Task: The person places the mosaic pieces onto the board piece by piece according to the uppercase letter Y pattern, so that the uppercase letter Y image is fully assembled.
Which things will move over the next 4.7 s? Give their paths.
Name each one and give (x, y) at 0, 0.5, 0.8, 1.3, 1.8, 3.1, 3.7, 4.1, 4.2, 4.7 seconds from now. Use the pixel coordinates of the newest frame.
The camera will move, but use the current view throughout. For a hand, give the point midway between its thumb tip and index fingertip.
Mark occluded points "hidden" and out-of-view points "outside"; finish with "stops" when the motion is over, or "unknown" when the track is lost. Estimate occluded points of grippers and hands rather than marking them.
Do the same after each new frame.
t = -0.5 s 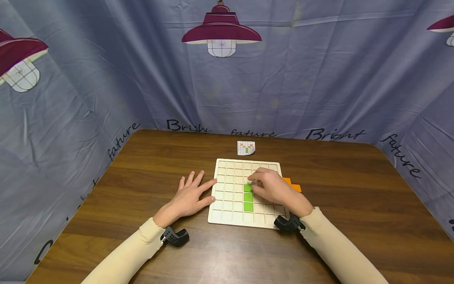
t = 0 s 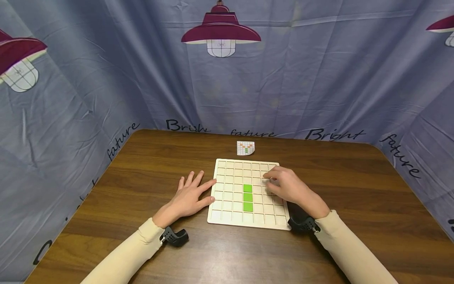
orange square tile: hidden hidden hidden (295, 188) (295, 188) (296, 187) (297, 187) (297, 186) (295, 186) (287, 181)
right hand: (270, 180) (287, 183) (296, 185) (299, 187) (297, 187) (297, 188) (297, 188) (296, 187) (296, 187) (287, 183)

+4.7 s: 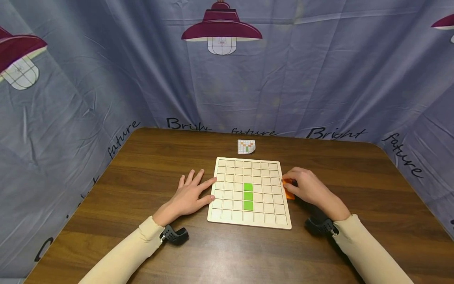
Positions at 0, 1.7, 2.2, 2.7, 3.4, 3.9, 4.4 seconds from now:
orange square tile: (287, 181) (249, 178) (248, 177) (247, 177) (240, 177) stops
right hand: (288, 182) (250, 180) (249, 179) (248, 180) (241, 180) stops

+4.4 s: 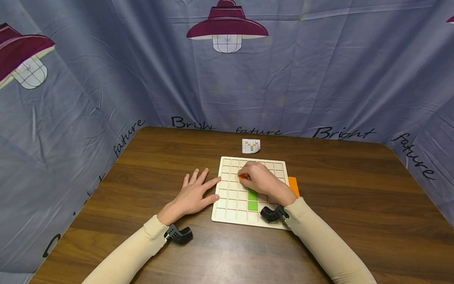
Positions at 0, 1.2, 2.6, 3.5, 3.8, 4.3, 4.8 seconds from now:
right hand: (244, 179) (244, 178) (292, 176) stops

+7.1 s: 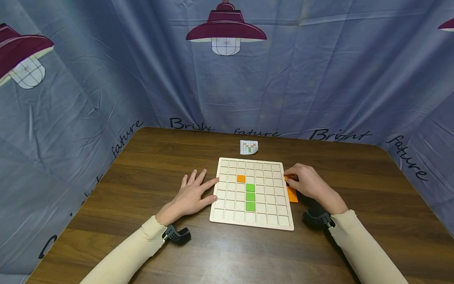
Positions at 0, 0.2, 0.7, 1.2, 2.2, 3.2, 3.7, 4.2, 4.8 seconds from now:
orange square tile: (289, 177) (287, 176) (274, 172) (258, 170) (236, 168) (233, 170) stops
right hand: (290, 178) (287, 177) (274, 174) (258, 173) (236, 171) (234, 172) (234, 172) (234, 172) (239, 169)

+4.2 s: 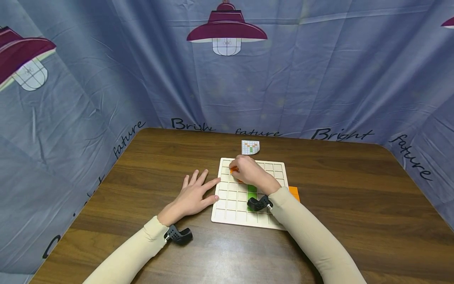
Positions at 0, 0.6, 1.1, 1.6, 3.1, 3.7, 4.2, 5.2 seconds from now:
right hand: (236, 173) (240, 169) (261, 170) (284, 177) (296, 187) stops

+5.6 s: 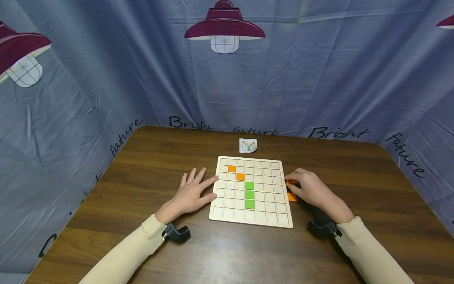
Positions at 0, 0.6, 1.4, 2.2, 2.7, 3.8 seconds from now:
orange square tile: (290, 183) (279, 175) (263, 176) (260, 178) stops
right hand: (291, 183) (279, 177) (264, 178) (260, 179) stops

